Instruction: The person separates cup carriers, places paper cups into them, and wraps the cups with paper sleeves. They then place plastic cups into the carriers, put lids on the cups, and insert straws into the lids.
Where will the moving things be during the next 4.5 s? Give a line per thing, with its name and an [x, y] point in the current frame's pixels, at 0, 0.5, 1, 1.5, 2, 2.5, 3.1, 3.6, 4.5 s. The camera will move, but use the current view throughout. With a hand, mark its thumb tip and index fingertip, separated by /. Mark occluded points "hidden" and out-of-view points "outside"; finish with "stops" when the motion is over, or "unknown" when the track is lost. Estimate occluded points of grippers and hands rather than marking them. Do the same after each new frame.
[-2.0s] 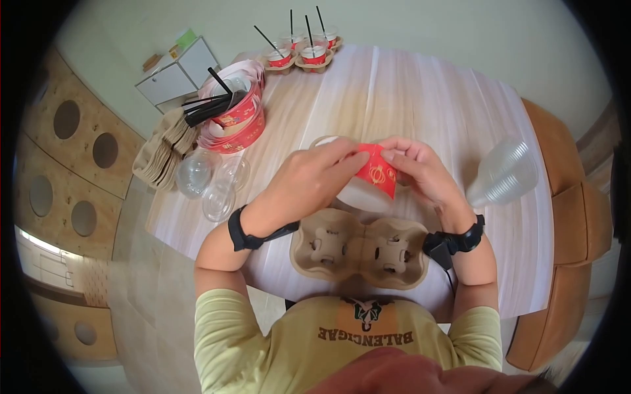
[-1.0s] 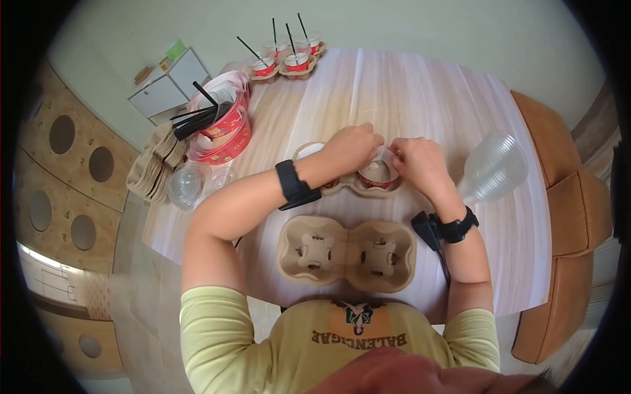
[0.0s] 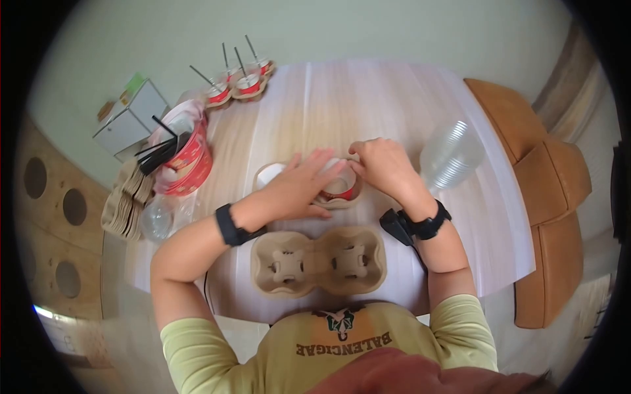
clear plastic cup: hidden [447, 150] [445, 148] [287, 144] [276, 178] stops
clear plastic cup: hidden hidden hidden hidden [419, 161] [419, 161] [439, 153] [431, 118] [326, 171]
left hand: [325, 213]/[340, 159] [235, 215]/[230, 173] [231, 228]/[235, 208] [234, 234]/[239, 215] [232, 239]/[237, 218] [232, 238]/[235, 219] [230, 235]/[235, 216] [231, 235]/[235, 217] [252, 225]/[256, 206]
right hand: [359, 161]/[363, 156] [453, 158]/[455, 162] [462, 152]/[465, 155] [310, 152]/[301, 147] [296, 193]/[284, 190] [350, 164]/[340, 149] [446, 162]/[451, 162] [450, 133]/[448, 128] [356, 194]/[343, 186]

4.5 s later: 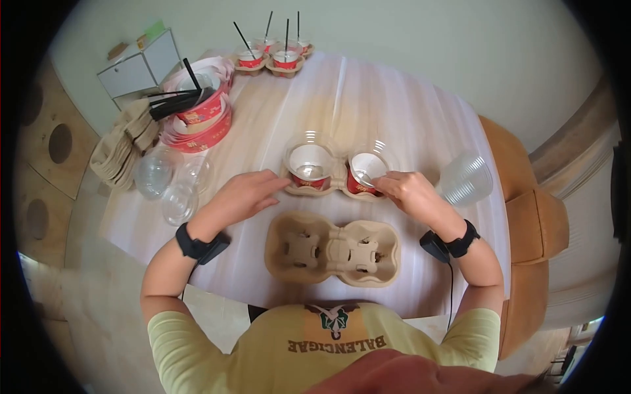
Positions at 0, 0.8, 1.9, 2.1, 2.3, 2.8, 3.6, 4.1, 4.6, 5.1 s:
red paper cup sleeve: [365, 177] [345, 67] [328, 51] stops
red paper cup sleeve: [310, 169] [330, 79] [320, 61] stops
brown pulp cup carrier: [337, 178] [337, 76] [323, 59] stops
clear plastic cup: [310, 160] [329, 74] [321, 56] stops
clear plastic cup: [369, 164] [346, 59] [328, 45] stops
brown pulp cup carrier: [332, 249] [333, 251] [340, 251] [333, 251] [334, 248] [333, 243] [334, 246] [332, 246] [344, 237] [335, 146]
left hand: [274, 200]/[285, 181] [339, 103]/[332, 96] [331, 75]/[328, 76] [329, 81]/[323, 74] [270, 97]/[265, 92] [217, 197]/[216, 186] [276, 218]/[276, 205] [283, 218]/[281, 205] [282, 204]/[274, 194] [295, 119]/[291, 118]
right hand: [387, 192]/[376, 183] [395, 251]/[390, 223] [392, 246]/[383, 223] [392, 246]/[384, 223] [393, 245]/[385, 223] [387, 237]/[377, 223] [403, 240]/[401, 222] [395, 235]/[399, 225] [411, 218]/[412, 203] [382, 149]/[379, 136]

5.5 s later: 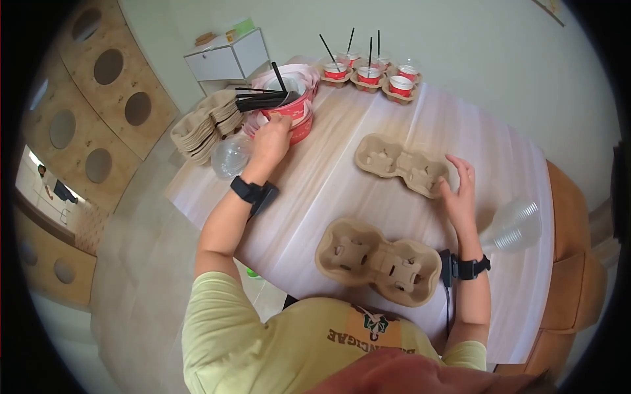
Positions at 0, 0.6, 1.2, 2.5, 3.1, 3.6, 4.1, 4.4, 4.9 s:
red paper cup sleeve: hidden [286, 131] [285, 129] [418, 163] [406, 192] [397, 194] [402, 209] [394, 213] [394, 209]
left hand: [291, 132]/[289, 125] [285, 139]/[286, 136] [293, 152]/[295, 126] [394, 184]/[407, 175] [380, 161]/[385, 117] [370, 151]/[394, 133] [375, 199]/[390, 178] [388, 201]/[393, 195] [391, 207]/[394, 198]
right hand: [445, 180]/[450, 159] [430, 193]/[424, 182] [427, 196]/[422, 187] [466, 184]/[442, 168] [482, 219]/[468, 221] [443, 189]/[431, 184] [419, 218]/[419, 217] [410, 213]/[411, 218] [408, 203]/[409, 211]

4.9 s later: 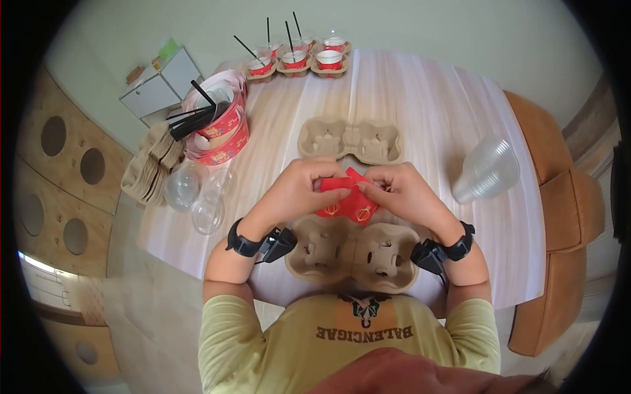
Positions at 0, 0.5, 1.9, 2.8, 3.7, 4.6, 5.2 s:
red paper cup sleeve: [348, 197] [346, 198] [351, 191] [352, 190] [354, 192] [351, 181] [350, 186]
left hand: [344, 196]/[344, 185] [344, 199]/[347, 187] [350, 198]/[352, 189] [348, 192]/[349, 185] [356, 198]/[353, 185] [334, 187]/[359, 147] [336, 181]/[361, 150]
right hand: [361, 186]/[366, 192] [359, 187]/[359, 191] [375, 191]/[369, 186] [376, 187]/[373, 185] [372, 186]/[370, 187] [379, 160]/[371, 160] [371, 165]/[361, 165]

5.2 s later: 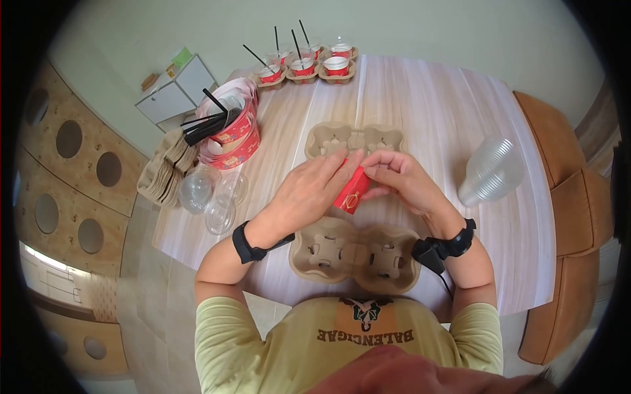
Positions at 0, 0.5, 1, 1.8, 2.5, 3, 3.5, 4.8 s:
red paper cup sleeve: [350, 188] [315, 127] [330, 137] [336, 146] [324, 141] stops
red paper cup sleeve: hidden hidden hidden hidden hidden [232, 154] [231, 154] [208, 155]
left hand: [336, 183]/[358, 153] [304, 120]/[301, 106] [319, 125]/[322, 117] [349, 169]/[354, 125] [248, 144]/[241, 142] [231, 168]/[227, 159] [239, 183]/[233, 157] [252, 157]/[255, 143]
right hand: [369, 167]/[359, 168] [389, 146]/[379, 136] [390, 151]/[388, 137] [375, 174]/[385, 138] [379, 167]/[387, 139] [382, 168]/[390, 137] [384, 165]/[389, 135] [386, 152]/[384, 128]

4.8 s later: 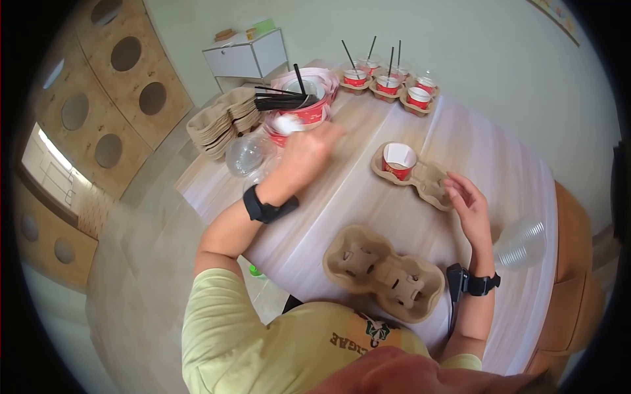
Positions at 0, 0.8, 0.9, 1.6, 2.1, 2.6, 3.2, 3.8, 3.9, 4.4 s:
red paper cup sleeve: [291, 126] [436, 176] [414, 203] [410, 216] [408, 224] [403, 223] [401, 227] [401, 227] [401, 227] [405, 224]
left hand: [331, 148]/[342, 136] [398, 163]/[407, 129] [393, 162]/[413, 132] [391, 190]/[391, 189] [402, 218]/[404, 209] [402, 222]/[408, 212] [399, 231]/[403, 218] [400, 231]/[410, 214] [401, 231]/[410, 213] [397, 230]/[400, 219]
right hand: [448, 194]/[451, 173] [513, 216]/[495, 227] [502, 214]/[485, 229] [448, 213]/[443, 217] [426, 222]/[423, 218] [423, 219]/[415, 205] [423, 222]/[420, 197] [422, 222]/[419, 193] [422, 222]/[421, 192] [423, 227]/[423, 220]

